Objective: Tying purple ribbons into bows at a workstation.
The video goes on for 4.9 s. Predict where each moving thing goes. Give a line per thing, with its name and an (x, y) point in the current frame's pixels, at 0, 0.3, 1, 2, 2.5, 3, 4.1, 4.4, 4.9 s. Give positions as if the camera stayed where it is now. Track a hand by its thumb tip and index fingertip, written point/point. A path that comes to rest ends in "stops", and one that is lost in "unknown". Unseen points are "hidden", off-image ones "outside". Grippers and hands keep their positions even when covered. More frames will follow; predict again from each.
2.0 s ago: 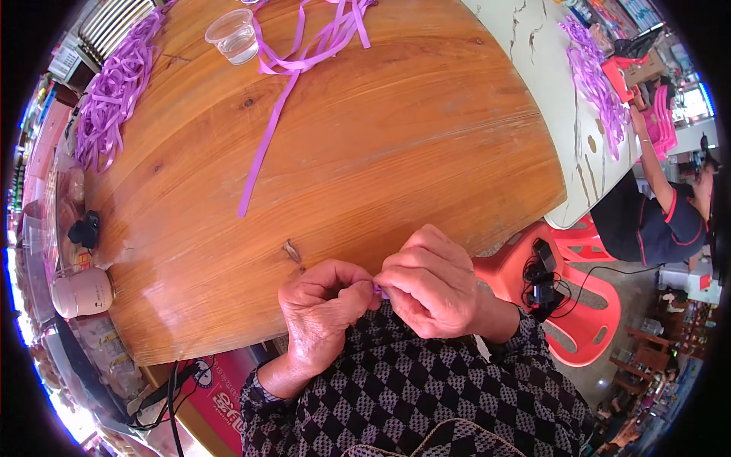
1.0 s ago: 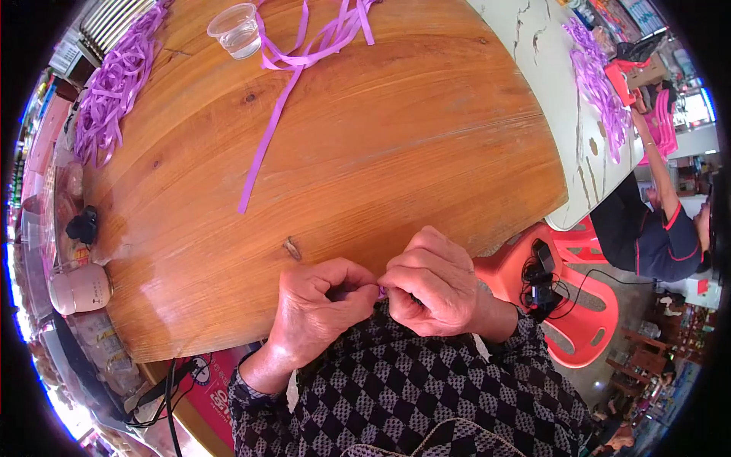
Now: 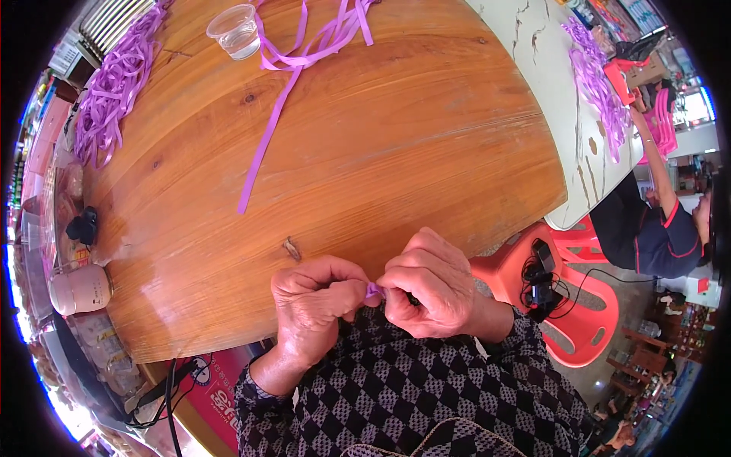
purple ribbon with clasp ends: (373, 290) (377, 289) (380, 294) (376, 296) (375, 291) (376, 291) (389, 300) (389, 300) (397, 297)
left hand: (362, 283)/(367, 284) (360, 282)/(365, 281) (364, 286)/(368, 282) (364, 296)/(365, 293) (361, 293)/(362, 289) (366, 294)/(365, 291) (390, 305)/(388, 298) (390, 306)/(385, 301) (391, 300)/(390, 289)
right hand: (396, 273)/(392, 276) (399, 274)/(397, 268) (402, 276)/(403, 275) (395, 288)/(392, 285) (381, 308)/(386, 268) (381, 294)/(389, 281) (396, 307)/(403, 289) (397, 308)/(402, 289) (396, 311)/(403, 282)

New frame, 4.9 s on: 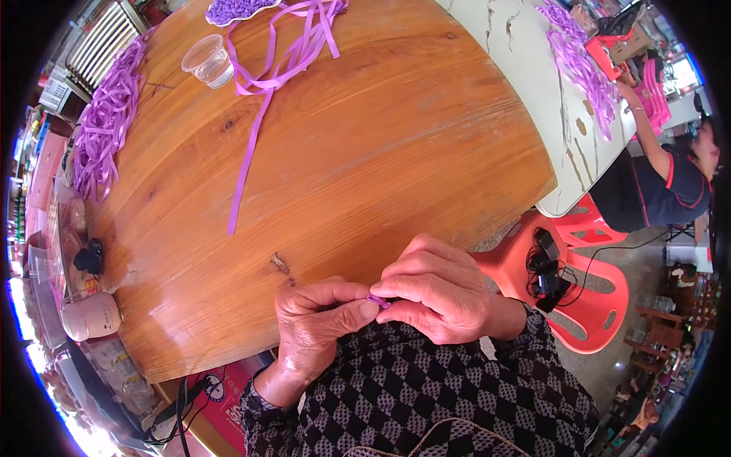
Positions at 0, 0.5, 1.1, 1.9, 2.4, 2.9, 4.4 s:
purple ribbon with clasp ends: (380, 302) (380, 304) (379, 307) (382, 291) (387, 295) hidden (408, 310)
right hand: (381, 315)/(380, 286) (384, 316)/(376, 289) (392, 306)/(396, 298) (393, 299)/(396, 282) (404, 292)/(403, 284) (389, 308)/(389, 283) (393, 324)/(404, 306)

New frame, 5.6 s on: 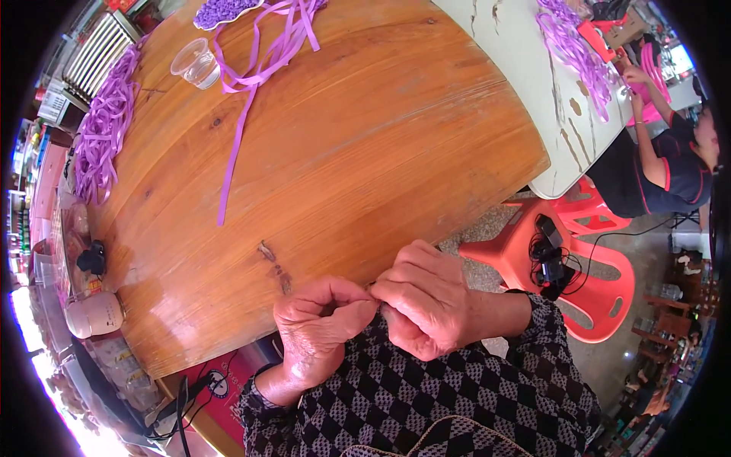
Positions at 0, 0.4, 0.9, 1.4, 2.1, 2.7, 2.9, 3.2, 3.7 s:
purple ribbon with clasp ends: hidden hidden (433, 256) (384, 292) (367, 232) (357, 197) (342, 185) (313, 195) (301, 259)
left hand: (370, 306)/(365, 302) (380, 311)/(377, 310) (352, 340)/(349, 326) (347, 325)/(350, 307) (214, 312)/(225, 321) (155, 290)/(164, 305) (146, 273)/(159, 281) (131, 277)/(138, 269) (142, 265)/(141, 245)
right hand: (398, 307)/(383, 291) (404, 323)/(396, 304) (536, 178)/(519, 170) (389, 300)/(370, 269) (517, 147)/(511, 139) (586, 104)/(582, 102) (579, 103)/(573, 100) (560, 115)/(550, 108) (485, 146)/(472, 125)

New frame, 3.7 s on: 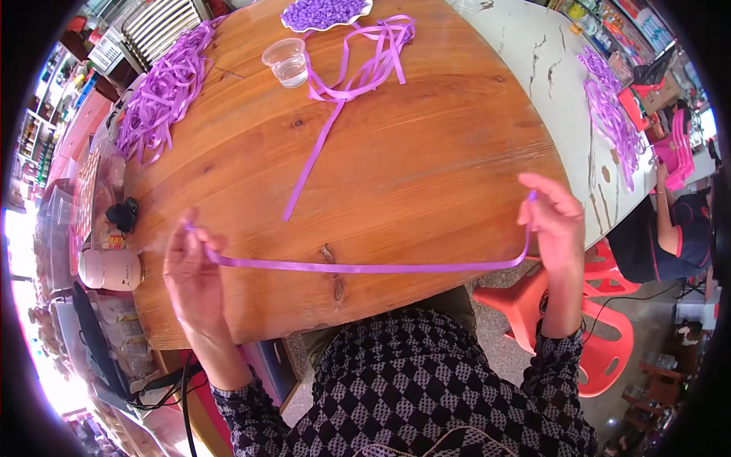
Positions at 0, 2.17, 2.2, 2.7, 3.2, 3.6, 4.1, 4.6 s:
purple ribbon with clasp ends: (365, 268) (386, 295) (386, 295) (393, 301) stops
left hand: (189, 238)/(192, 219) (381, 298)/(379, 290) (381, 298)/(380, 290) (385, 305)/(383, 297) (388, 307)/(385, 295) (390, 308)/(387, 294) (389, 309)/(386, 297) (392, 308)/(384, 301)
right hand: (529, 200)/(520, 180) (407, 284)/(406, 282) (408, 284)/(407, 281) (403, 303)/(405, 295) (403, 304)/(406, 296) (402, 305)/(406, 296) stops

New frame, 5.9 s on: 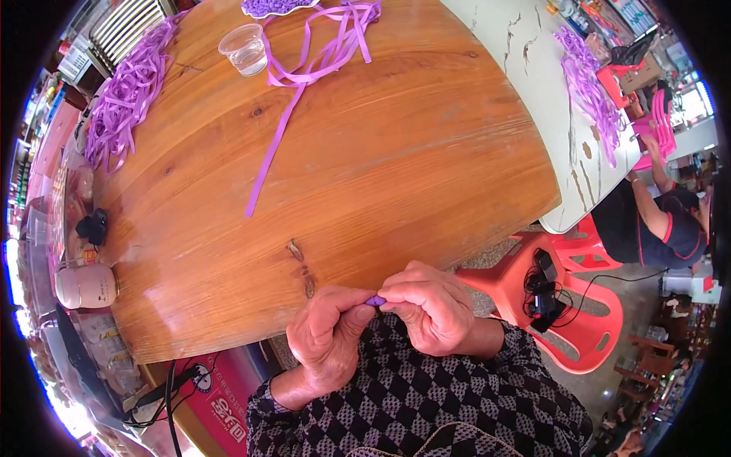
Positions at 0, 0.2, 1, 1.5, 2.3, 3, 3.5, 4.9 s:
purple ribbon with clasp ends: (376, 300) (377, 303) (373, 297) (376, 301) (396, 294) (416, 287) (560, 40) (543, 63)
left hand: (375, 306)/(366, 293) (378, 306)/(368, 296) (370, 300)/(368, 296) (360, 295)/(373, 306) (368, 296)/(377, 314) (397, 301)/(403, 295) (391, 270)/(367, 221) (358, 277)/(366, 259)
right hand: (381, 304)/(389, 291) (380, 307)/(387, 294) (379, 300)/(383, 289) (382, 306)/(389, 294) (384, 301)/(385, 298) (437, 276)/(438, 268) (587, 14)/(585, 15) (353, 178)/(359, 175)

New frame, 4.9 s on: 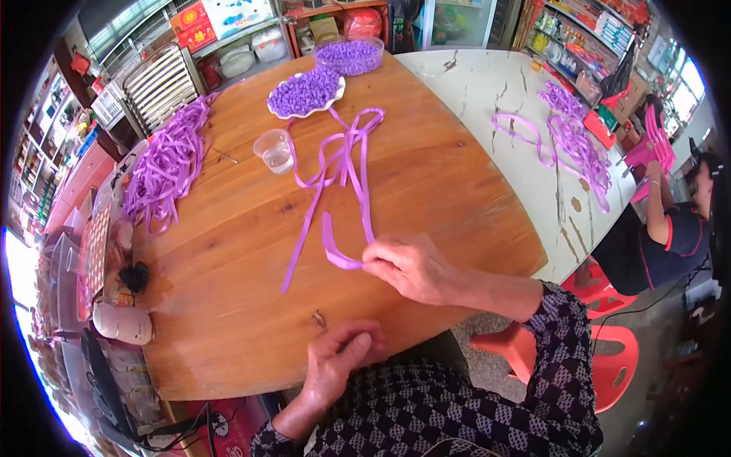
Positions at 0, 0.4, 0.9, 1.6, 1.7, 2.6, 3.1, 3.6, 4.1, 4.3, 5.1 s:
purple ribbon with bead: (363, 217) (391, 226) (404, 215) (403, 252) (406, 249) (389, 249) (396, 267) (396, 282) (399, 290) (398, 289) (374, 302)
purple ribbon with bead: (352, 183) (366, 230) (296, 244) (307, 242) stops
left hand: (371, 338)/(378, 325) (330, 293)/(343, 293) (214, 253)/(215, 250) (374, 330)/(382, 338) (386, 339)/(393, 346) (366, 316)/(376, 304) (410, 349)/(406, 339) (387, 330)/(383, 316) (388, 331)/(389, 328) (386, 325)/(389, 322) (316, 305)/(335, 313)
right hand: (367, 263)/(371, 260) (374, 313)/(386, 305) (464, 195)/(462, 201) (412, 316)/(406, 298) (397, 324)/(386, 305) (437, 309)/(436, 308) (401, 320)/(398, 315) (398, 315)/(391, 317) (406, 327)/(404, 321) (405, 331)/(404, 326) (405, 338)/(412, 335)

